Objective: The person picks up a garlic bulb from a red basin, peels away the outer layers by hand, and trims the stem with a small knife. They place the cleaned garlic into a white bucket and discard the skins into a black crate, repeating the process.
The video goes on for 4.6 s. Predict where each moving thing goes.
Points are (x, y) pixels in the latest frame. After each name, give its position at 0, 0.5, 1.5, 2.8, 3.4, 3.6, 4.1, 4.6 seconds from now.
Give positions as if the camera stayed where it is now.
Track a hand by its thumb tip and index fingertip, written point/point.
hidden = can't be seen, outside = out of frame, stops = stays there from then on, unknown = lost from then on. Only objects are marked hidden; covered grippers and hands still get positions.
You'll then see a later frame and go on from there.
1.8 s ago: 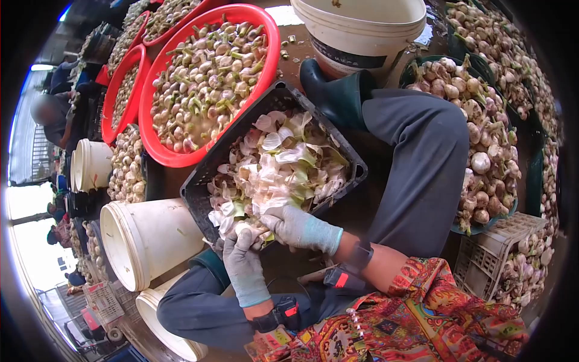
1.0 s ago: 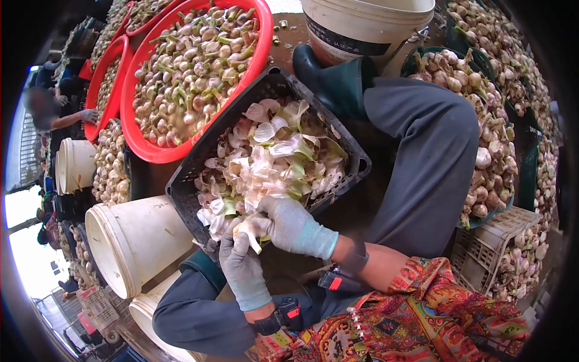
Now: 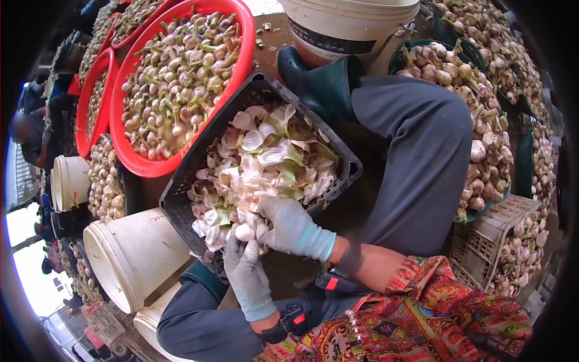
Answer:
small white garlic bulb: (245, 233) (238, 235) (243, 232) (302, 114) hidden hidden hidden hidden
left hand: (251, 241)/(243, 223) (247, 245)/(244, 234) (243, 243)/(245, 228) (297, 120)/(305, 118) (177, 119)/(180, 109) (191, 119)/(188, 107) (206, 123)/(204, 114) (161, 132)/(161, 127)
right hand: (257, 224)/(266, 215) (253, 243)/(253, 230) (255, 217)/(258, 206) (274, 184)/(274, 177) (265, 191)/(270, 190) (258, 184)/(264, 187) (257, 184)/(260, 186) (266, 193)/(273, 193)

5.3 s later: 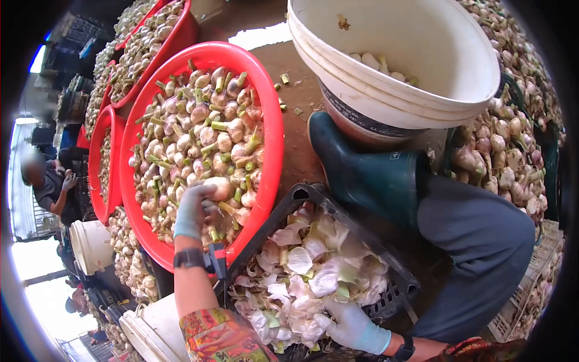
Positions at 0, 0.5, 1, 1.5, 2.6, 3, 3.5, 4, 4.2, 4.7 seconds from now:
large garlic bulb with green stem: (217, 189) (273, 346) outside outside outside (293, 360) (298, 350) outside outside (299, 348)
left hand: (208, 188)/(212, 183) (254, 354)/(267, 338) outside outside/(303, 355) outside/(280, 356) outside/(278, 354) (301, 360)/(291, 345) outside/(308, 360) outside (295, 361)/(304, 352)
right hand: (314, 318)/(320, 313) (317, 360)/(305, 337) outside outside/(322, 354) outside/(313, 356) (313, 359)/(314, 350) (315, 351)/(318, 345) (320, 345)/(319, 334) (309, 335)/(308, 325) (325, 353)/(315, 334)

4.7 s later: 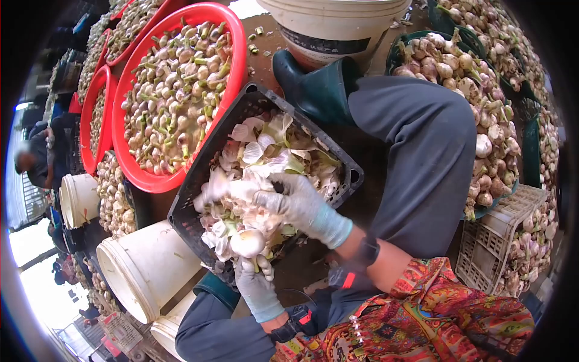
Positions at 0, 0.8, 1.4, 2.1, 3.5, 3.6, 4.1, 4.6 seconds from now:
large garlic bulb with green stem: (248, 243) (122, 310) hidden hidden hidden hidden hidden hidden
pink-streaked garlic bulb with green stem: hidden hidden hidden (164, 155) (247, 251) (243, 250) (222, 260) (241, 250)
left hand: (242, 256)/(254, 250) (129, 319)/(128, 308) (92, 245)/(93, 234) (158, 154)/(166, 147) (237, 260)/(239, 242) (244, 255)/(240, 239) (220, 271)/(214, 252) (236, 260)/(233, 243)
right hand: (254, 201)/(250, 190) (264, 229)/(267, 223) (251, 234)/(253, 220) (245, 209)/(244, 182) (259, 243)/(259, 237) (255, 246)/(255, 236) (255, 219)/(260, 200) (255, 245)/(253, 239)

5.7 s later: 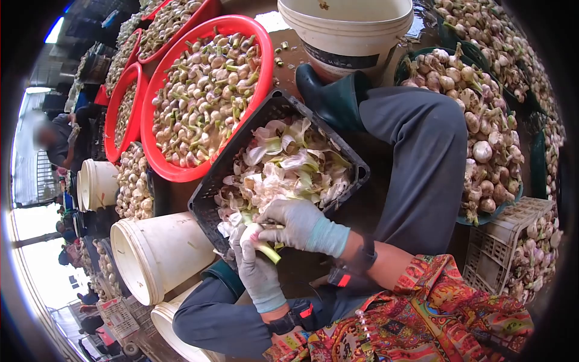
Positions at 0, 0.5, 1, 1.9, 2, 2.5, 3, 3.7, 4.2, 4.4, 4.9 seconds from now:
pink-streaked garlic bulb with green stem: (252, 236) (261, 234) (256, 241) (191, 288) (160, 316) hidden hidden hidden hidden hidden hidden
garlic bulb with short green stem: hidden hidden hidden hidden hidden hidden (196, 149) (249, 245) (261, 245) (257, 242) (263, 236)
small knife: (271, 226) hidden hidden hidden hidden hidden hidden hidden hidden hidden (277, 210)
left hand: (242, 243)/(242, 227) (247, 241)/(251, 225) (230, 245)/(249, 228) (182, 295)/(188, 279) (159, 325)/(152, 312) (180, 154)/(178, 154) (201, 154)/(198, 148) (233, 240)/(235, 232) (246, 240)/(245, 233) (244, 241)/(246, 230) (254, 240)/(256, 229)
right hand: (264, 235)/(265, 221) (273, 203)/(282, 200) (270, 221)/(272, 208) (269, 222)/(269, 219) (270, 221)/(270, 219) (267, 215)/(276, 214) (265, 205)/(272, 207) (264, 250)/(253, 227) (278, 230)/(274, 231) (272, 244)/(272, 228) (271, 222)/(273, 215)

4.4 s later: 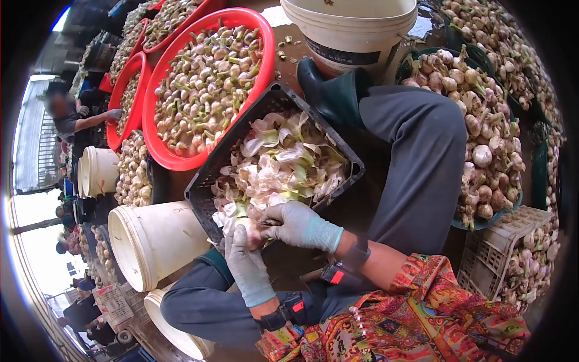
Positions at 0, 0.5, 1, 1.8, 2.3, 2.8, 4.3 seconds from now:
garlic bulb with short green stem: (248, 233) (255, 227) (226, 235) (247, 221) (174, 259) hidden hidden
left hand: (235, 230)/(238, 220) (244, 230)/(248, 220) (213, 249)/(219, 228) (239, 238)/(243, 228) (181, 274)/(185, 265) (144, 160)/(148, 155) (227, 236)/(241, 226)
right hand: (262, 235)/(263, 220) (263, 213)/(266, 207) (251, 232)/(258, 218) (276, 184)/(277, 182) (274, 181)/(278, 181) (273, 187)/(274, 178) (262, 235)/(257, 226)

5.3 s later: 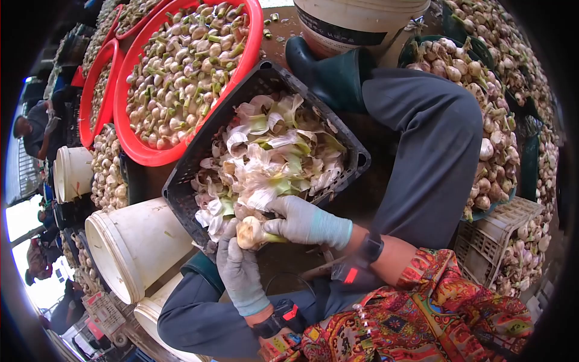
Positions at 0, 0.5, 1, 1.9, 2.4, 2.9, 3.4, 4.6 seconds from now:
garlic bulb with long green stem: (251, 233) (248, 231) (240, 239) (240, 237) (232, 240) (241, 222) (233, 224) (235, 247)
small knife: hidden hidden hidden hidden hidden (263, 200) (253, 216) hidden
left hand: (223, 242)/(235, 221) (247, 235)/(239, 213) (235, 244)/(229, 227) (230, 241)/(235, 228) (216, 253)/(224, 226) (227, 235)/(234, 216) (220, 238)/(228, 218) (204, 247)/(233, 231)
right hand: (265, 231)/(265, 221) (254, 226)/(255, 213) (252, 221)/(254, 216) (243, 233)/(251, 225) (268, 180)/(270, 162) (256, 210)/(257, 198) (246, 225)/(256, 215) (239, 241)/(244, 226)

